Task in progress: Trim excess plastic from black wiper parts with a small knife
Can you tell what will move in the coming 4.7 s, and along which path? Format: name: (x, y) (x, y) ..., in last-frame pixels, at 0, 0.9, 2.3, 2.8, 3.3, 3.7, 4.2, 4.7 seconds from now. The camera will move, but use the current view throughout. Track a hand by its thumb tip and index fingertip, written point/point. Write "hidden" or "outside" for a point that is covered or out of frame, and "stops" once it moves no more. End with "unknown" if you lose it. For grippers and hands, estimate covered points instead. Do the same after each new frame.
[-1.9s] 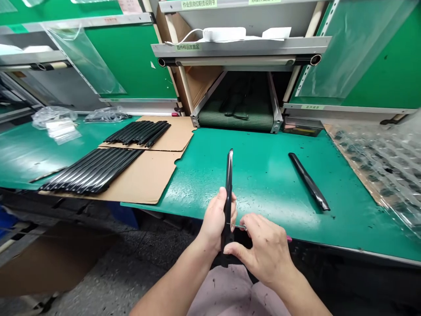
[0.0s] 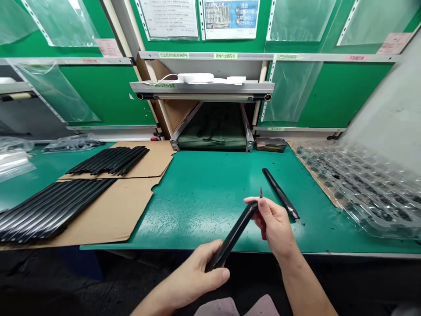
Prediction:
long black plastic wiper part: (232, 238) (205, 227) (195, 295) (204, 250) (201, 225) (195, 215) (193, 216) (200, 222)
small pink-handled knife: (262, 213) (245, 250) (244, 242) (231, 248) (217, 273) (232, 253) (223, 259) (232, 255)
left hand: (231, 268)/(219, 270) (215, 230)/(209, 242) (218, 267)/(220, 252) (208, 260)/(205, 258) (198, 201)/(203, 200) (193, 198)/(201, 201) (189, 200)/(199, 202) (197, 203)/(206, 208)
right hand: (261, 198)/(248, 200) (216, 278)/(245, 258) (209, 248)/(227, 246) (208, 245)/(218, 254) (198, 270)/(204, 271) (191, 276)/(215, 262) (210, 268)/(208, 258) (221, 252)/(217, 244)

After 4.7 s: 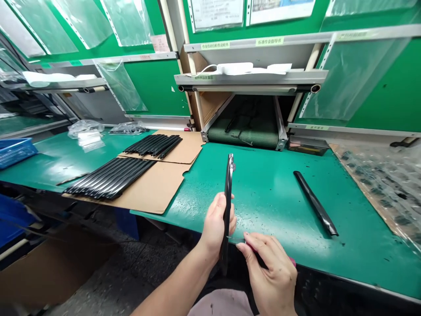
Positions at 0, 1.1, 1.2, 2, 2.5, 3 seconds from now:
long black plastic wiper part: (228, 211) (202, 185) (198, 186) (206, 187) (224, 205) (238, 232)
small pink-handled knife: (258, 250) (273, 294) (273, 289) (267, 246) (289, 252) (286, 229)
left hand: (226, 192)/(234, 199) (202, 188)/(219, 179) (199, 192)/(216, 181) (214, 215)/(225, 196) (225, 212)/(227, 201) (239, 246)/(248, 232)
right hand: (246, 244)/(243, 236) (269, 273)/(258, 274) unknown

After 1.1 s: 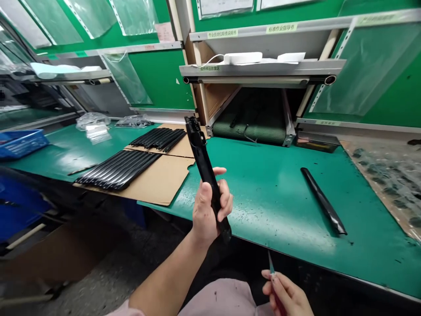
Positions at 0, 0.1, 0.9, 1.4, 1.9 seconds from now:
long black plastic wiper part: (209, 178) (205, 179) (212, 180) (229, 199) (243, 227)
small pink-handled knife: (276, 288) (276, 284) (272, 242) (296, 249) (292, 226)
left hand: (209, 182)/(226, 173) (205, 186)/(223, 175) (221, 209)/(233, 190) (230, 207)/(232, 196) (245, 241)/(253, 227)

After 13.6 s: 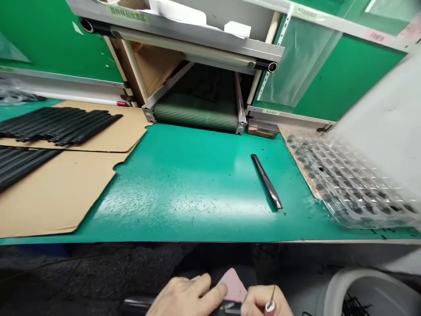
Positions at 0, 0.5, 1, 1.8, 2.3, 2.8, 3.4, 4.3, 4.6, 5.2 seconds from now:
long black plastic wiper part: hidden (197, 280) (195, 272) (194, 271) (193, 284) (187, 285) (178, 275) (160, 272) (199, 210) (177, 214)
small pink-handled knife: hidden (311, 295) (334, 281) (235, 280) (231, 292) (229, 292) (221, 285) (228, 269) (239, 263) (204, 310)

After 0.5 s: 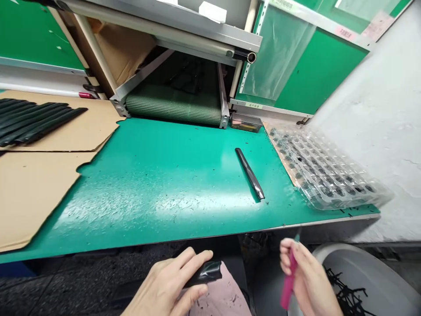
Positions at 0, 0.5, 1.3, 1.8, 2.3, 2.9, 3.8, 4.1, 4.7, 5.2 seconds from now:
long black plastic wiper part: (178, 280) (177, 272) (173, 271) (171, 285) (165, 287) (155, 278) (129, 279) (176, 208) (151, 215) (156, 225)
small pink-handled knife: (289, 276) (310, 261) (218, 274) (212, 287) (210, 287) (202, 282) (209, 264) (219, 257) (186, 308) (189, 272)
left hand: (200, 288)/(208, 253) (189, 279)/(198, 248) (180, 273)/(196, 261) (174, 295)/(196, 275) (178, 298)/(188, 267) (159, 280)/(158, 273) (157, 284)/(174, 271) (190, 234)/(207, 229) (164, 196)/(166, 192) (170, 208)/(170, 203)
right hand: (300, 243)/(293, 243) (322, 240)/(315, 243) (219, 274)/(210, 264) (200, 285)/(190, 265) (196, 286)/(185, 266) (190, 274)/(179, 260) (199, 257)/(187, 244) (198, 244)/(201, 254) (174, 289)/(164, 288) (143, 306)/(174, 284)

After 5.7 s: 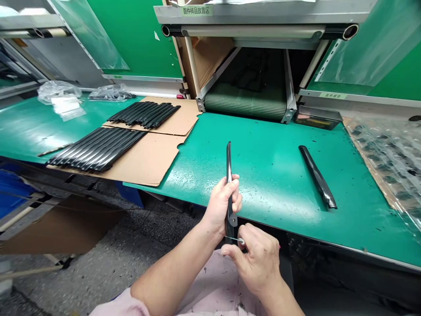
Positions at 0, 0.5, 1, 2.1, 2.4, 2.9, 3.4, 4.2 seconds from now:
long black plastic wiper part: (230, 193) (232, 195) (236, 200) (200, 181) (183, 172) (235, 202) (235, 205) (242, 214)
small pink-handled knife: (249, 243) (258, 240) (262, 236) (242, 239) (254, 235) (259, 233) (268, 228) (281, 200)
left hand: (240, 180)/(239, 178) (229, 176)/(239, 183) (233, 182)/(244, 191) unknown
right hand: (223, 249)/(244, 250) (252, 240)/(243, 231) (253, 229)/(254, 220) (230, 230)/(226, 226) (245, 227)/(245, 218) (227, 245)/(240, 235) (259, 220)/(249, 209) (270, 196)/(270, 186)

